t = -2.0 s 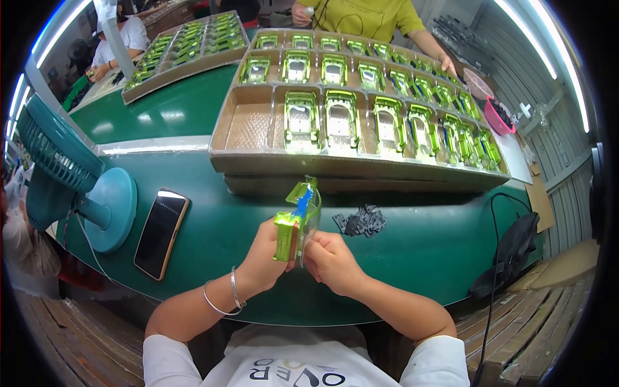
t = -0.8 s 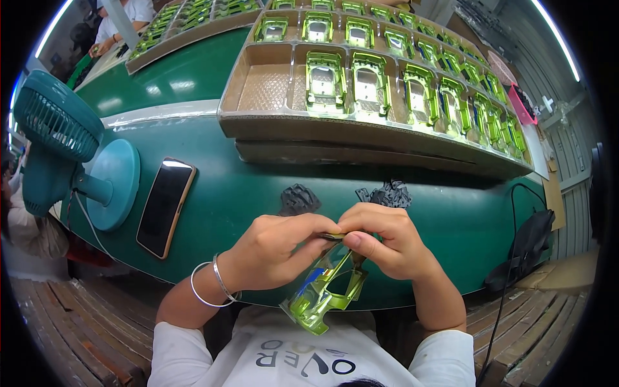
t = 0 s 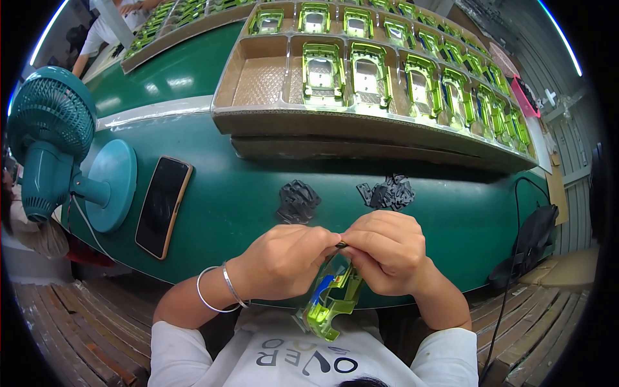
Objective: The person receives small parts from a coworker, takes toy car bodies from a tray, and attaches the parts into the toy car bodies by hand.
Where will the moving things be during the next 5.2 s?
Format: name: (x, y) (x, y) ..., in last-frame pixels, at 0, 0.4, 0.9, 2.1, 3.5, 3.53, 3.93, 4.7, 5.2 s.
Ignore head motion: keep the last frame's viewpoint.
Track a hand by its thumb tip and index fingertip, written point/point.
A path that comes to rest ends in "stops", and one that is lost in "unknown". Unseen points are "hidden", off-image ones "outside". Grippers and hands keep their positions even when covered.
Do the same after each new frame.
green toy car body: (334, 293) (341, 253) (337, 279) (346, 217) (331, 208) (330, 207) (336, 220) (344, 226) (347, 234)
small black plastic part: hidden hidden hidden hidden (372, 203) (368, 202) (347, 209) (350, 215) hidden
left hand: (330, 251)/(335, 241) (309, 229)/(310, 219) (326, 236)/(341, 222) (343, 258)/(334, 194) (343, 240)/(341, 187) (344, 243)/(340, 186) (360, 260)/(345, 199) (367, 264)/(349, 207) (368, 270)/(352, 211)
right hand: (348, 248)/(346, 239) (363, 217)/(345, 188) (334, 215)/(314, 208) (351, 217)/(330, 208) (383, 205)/(380, 196) (380, 208)/(378, 200) (357, 217)/(361, 214) (358, 215)/(365, 216) (355, 223)/(365, 217)

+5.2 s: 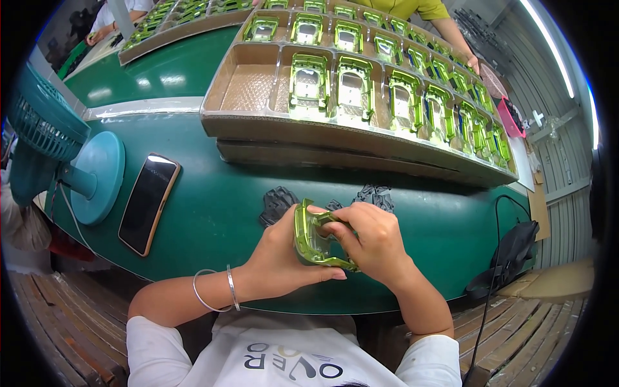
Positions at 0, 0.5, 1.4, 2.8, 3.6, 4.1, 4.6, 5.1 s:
green toy car body: (322, 238) (327, 265) (337, 267) (333, 293) (322, 276) (314, 277) (328, 255) (335, 258)
left hand: (341, 274)/(327, 216) (302, 251)/(314, 233) (305, 254)/(307, 246) (307, 257)/(315, 248) (308, 258)/(332, 230) (308, 249)/(319, 236) (303, 232)/(312, 222) (309, 231)/(325, 227)
right hand: (330, 228)/(340, 223) (333, 248)/(340, 242) (340, 243)/(327, 232) (330, 258)/(336, 247) (329, 245)/(336, 235) (329, 249)/(336, 211) (346, 224)/(337, 210) (370, 224)/(348, 209)

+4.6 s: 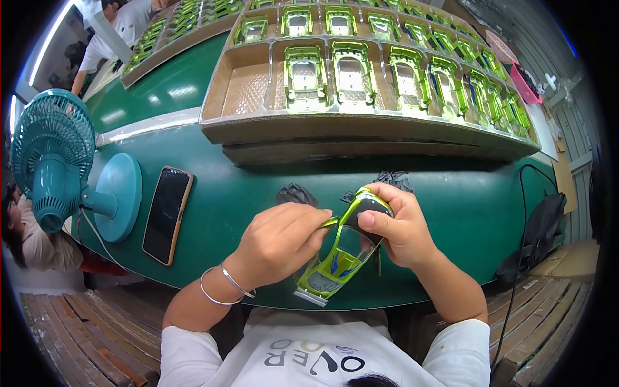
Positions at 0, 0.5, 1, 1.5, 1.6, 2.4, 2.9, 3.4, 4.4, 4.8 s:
green toy car body: (345, 250) (351, 252) (280, 187) (236, 54) (246, 64) (241, 88) stops
green toy car body: (305, 77) (305, 77) (305, 77) (305, 77) (305, 77) (289, 49) (304, 191) (335, 204) (347, 247) (349, 262)
small black plastic part: hidden hidden hidden hidden hidden hidden hidden (406, 169) (361, 227) (350, 238)
left hand: (319, 228)/(325, 217) (320, 227)/(340, 220) (250, 187)/(298, 166) (247, 51)/(222, 63) (265, 60)/(224, 66) (271, 45)/(258, 55) (299, 187)/(327, 179) (309, 178)/(344, 178) (347, 205)/(367, 229) (352, 224)/(368, 245)
right hand: (359, 216)/(352, 202) (384, 214)/(361, 200) (379, 187)/(370, 172) (365, 196)/(360, 191) (363, 199)/(358, 193) (364, 193)/(365, 188) (357, 204)/(354, 193) (424, 162)/(423, 153) (377, 222)/(377, 215) (369, 238)/(364, 232)

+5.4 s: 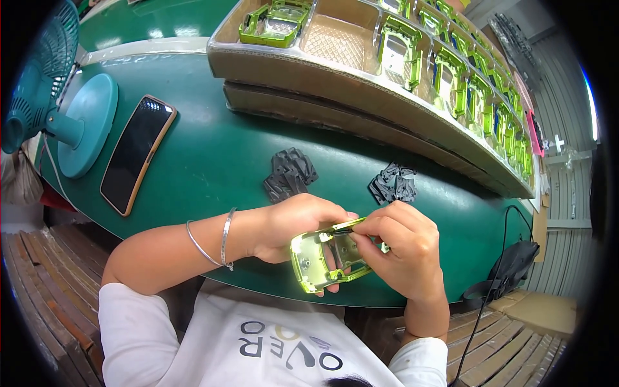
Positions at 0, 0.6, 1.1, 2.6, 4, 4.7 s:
green toy car body: (337, 253) (344, 255) (358, 203) (379, 212) (369, 213) (369, 214)
small black plastic part: (344, 230) (348, 228) (374, 191) hidden (403, 208) (401, 212)
left hand: (348, 217)/(363, 239) (349, 204)/(358, 226) (374, 249)/(366, 191) (379, 222)/(393, 192) (372, 220)/(377, 190) (369, 218)/(377, 192)
right hand: (358, 235)/(363, 230) (360, 233)/(361, 218) (370, 197)/(380, 187) (414, 213)/(390, 224) (392, 218)/(408, 228) (386, 208)/(402, 218)

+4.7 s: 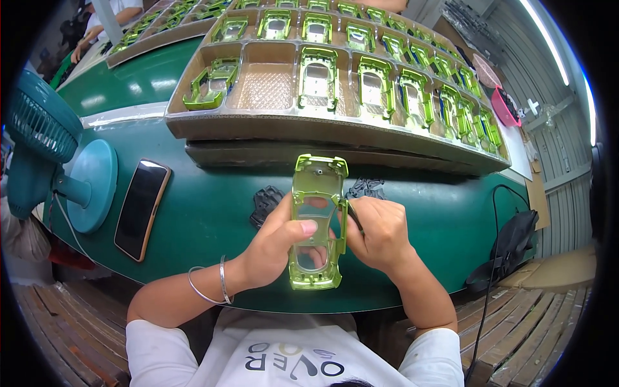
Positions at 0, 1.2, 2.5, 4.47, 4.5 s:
green toy car body: (318, 223) (323, 266) (318, 280) (342, 280) (348, 278)
small black plastic part: (354, 216) (336, 230) (323, 245) (328, 230) (331, 227)
left hand: (311, 224)/(325, 203) (330, 251)/(329, 199) (305, 245)/(333, 233) (321, 242)/(309, 237) (323, 240)/(311, 232)
right hand: (340, 216)/(356, 221) (339, 237)/(343, 221) (331, 249)/(329, 241) (337, 232)/(337, 222) (339, 227)/(339, 218)

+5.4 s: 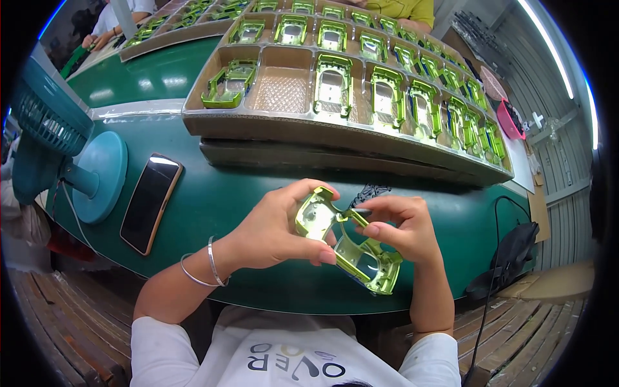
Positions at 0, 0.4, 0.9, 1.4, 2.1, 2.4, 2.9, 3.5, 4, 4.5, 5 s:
green toy car body: (348, 242) (336, 239) (277, 205) (298, 231) (304, 238) (304, 241) (254, 186) (296, 197) (327, 207) (336, 235) (336, 238)
small black plastic part: (361, 213) (344, 225) hidden hidden hidden hidden hidden hidden (342, 193) (338, 246) (337, 248)
small black plastic part: hidden hidden (361, 205) (371, 200) (365, 203) (369, 206) (355, 210) (352, 202) (364, 221) hidden hidden
left hand: (334, 255)/(337, 199) (334, 252)/(334, 191) (229, 129)/(292, 150) (274, 154)/(327, 195) (297, 181)/(337, 205) (299, 185)/(343, 212) (227, 131)/(284, 138) (263, 156)/(311, 151) (324, 244)/(328, 170) (325, 279)/(345, 213) (325, 276)/(345, 219)
right hand: (366, 229)/(362, 208) (352, 228)/(353, 226) (364, 212)/(369, 203) (371, 195)/(368, 188) (367, 211)/(373, 200) (370, 213)/(375, 201) (365, 209)/(366, 205) (360, 207)/(361, 204) (369, 224)/(372, 216) (355, 258)/(353, 241) (356, 261)/(353, 244)

